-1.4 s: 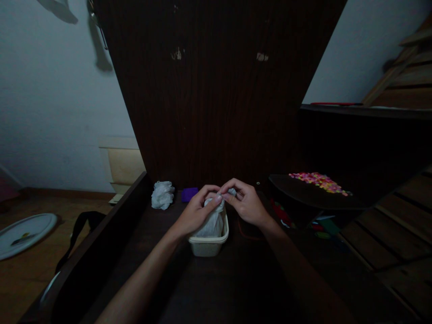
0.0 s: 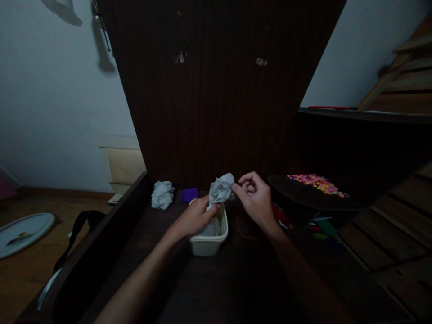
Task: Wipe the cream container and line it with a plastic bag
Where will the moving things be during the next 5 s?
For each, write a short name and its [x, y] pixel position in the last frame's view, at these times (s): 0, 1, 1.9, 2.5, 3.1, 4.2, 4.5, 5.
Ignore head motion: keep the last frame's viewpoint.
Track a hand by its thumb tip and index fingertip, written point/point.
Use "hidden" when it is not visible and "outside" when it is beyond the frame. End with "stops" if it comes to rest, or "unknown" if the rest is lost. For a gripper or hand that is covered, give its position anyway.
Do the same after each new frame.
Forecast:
cream plastic container: [208, 239] [208, 239] [208, 239] [208, 239] [208, 226] stops
filled, knotted white plastic bag: [215, 212] [219, 209] [215, 215] [209, 209] [229, 179] [226, 193] stops
left hand: [220, 205]/[220, 209] [227, 210]/[225, 213] [216, 206]/[219, 210] [210, 216]/[206, 197] [206, 234]/[202, 208] [203, 234]/[201, 213] [203, 233]/[200, 213] [202, 236]/[198, 209]
right hand: [229, 187]/[236, 186] [226, 182]/[229, 189] [226, 195]/[220, 183] [220, 183]/[225, 191] [242, 158]/[242, 165] [222, 202]/[224, 191] [226, 201]/[227, 191] [226, 205]/[228, 191]

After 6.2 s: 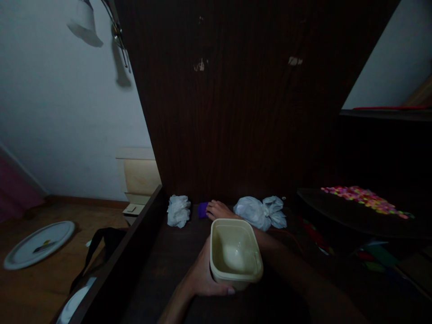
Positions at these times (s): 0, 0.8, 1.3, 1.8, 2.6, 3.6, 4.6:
cream plastic container: [235, 254] [235, 255] [234, 252] [231, 254] [232, 260] [239, 271] [240, 273]
purple cloth: [204, 209] [205, 205] [231, 197] [289, 252] [245, 296] [241, 286] [246, 284]
left hand: [233, 298]/[220, 234] [234, 297]/[221, 233] [232, 294]/[219, 234] [231, 280]/[216, 233] [227, 276]/[214, 231] [228, 278]/[218, 239] [234, 294]/[225, 242]
right hand: [207, 216]/[206, 215] [208, 204]/[206, 205] [235, 193]/[234, 194] [290, 245]/[289, 239] [246, 280]/[237, 254] [238, 317]/[232, 282] outside/[237, 290]

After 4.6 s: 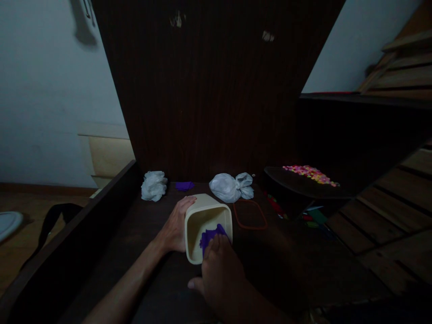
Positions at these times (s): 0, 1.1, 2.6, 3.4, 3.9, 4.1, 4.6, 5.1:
purple cloth: [213, 237] [211, 226] [201, 245] [205, 224] [206, 235] [206, 242] [208, 225] [199, 233]
left hand: [202, 248]/[196, 203] [202, 256]/[197, 208] [200, 253]/[192, 203] [203, 257]/[195, 205] [202, 249]/[193, 204] [202, 254]/[193, 201] [203, 255]/[195, 204] [203, 250]/[195, 204]
right hand: [191, 288]/[206, 246] [197, 300]/[195, 234] [185, 312]/[192, 241] [188, 298]/[192, 243] unknown

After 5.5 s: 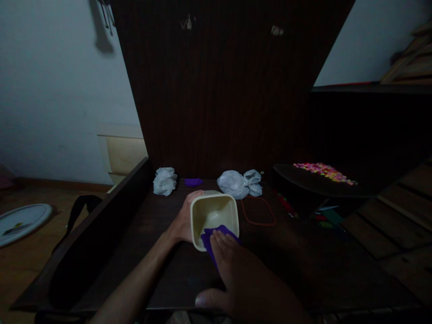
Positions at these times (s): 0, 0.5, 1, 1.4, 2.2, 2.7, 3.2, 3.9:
purple cloth: [216, 237] [218, 220] [213, 222] [209, 224] [202, 227] [215, 236] [211, 219] [199, 240]
left hand: [208, 246]/[202, 195] [211, 250]/[205, 199] [210, 246]/[204, 199] [209, 250]/[203, 199] [208, 236]/[201, 197] [208, 249]/[204, 197] [209, 247]/[204, 201] [205, 243]/[199, 197]
right hand: [194, 289]/[202, 239] [190, 280]/[203, 229] [184, 275]/[190, 225] [186, 281]/[203, 227] [180, 286]/[189, 228] [203, 291]/[211, 238] [193, 270]/[194, 230] [178, 302]/[192, 239]

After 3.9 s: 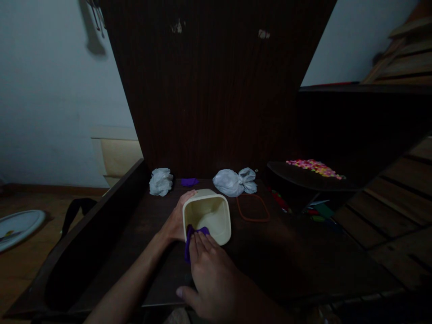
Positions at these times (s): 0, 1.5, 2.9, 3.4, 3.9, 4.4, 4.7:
purple cloth: [195, 237] [197, 233] [196, 229] [211, 237] [205, 217] [198, 219] [197, 227]
right hand: [175, 297]/[188, 237] [182, 287]/[186, 236] [182, 295]/[185, 230] [204, 271]/[201, 238] [198, 275]/[198, 219] [179, 275]/[180, 224] [178, 289]/[187, 230]

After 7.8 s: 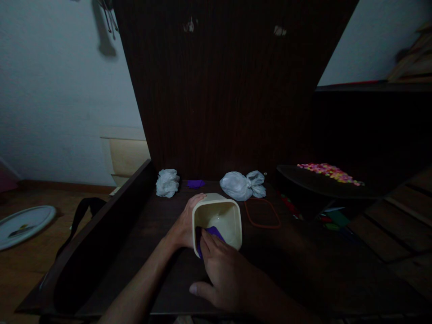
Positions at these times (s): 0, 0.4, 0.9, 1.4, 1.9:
purple cloth: [210, 237] [222, 237] [216, 222] [219, 230] [222, 240]
right hand: [189, 293]/[195, 239] [205, 299]/[211, 245] [204, 284]/[203, 227] unknown

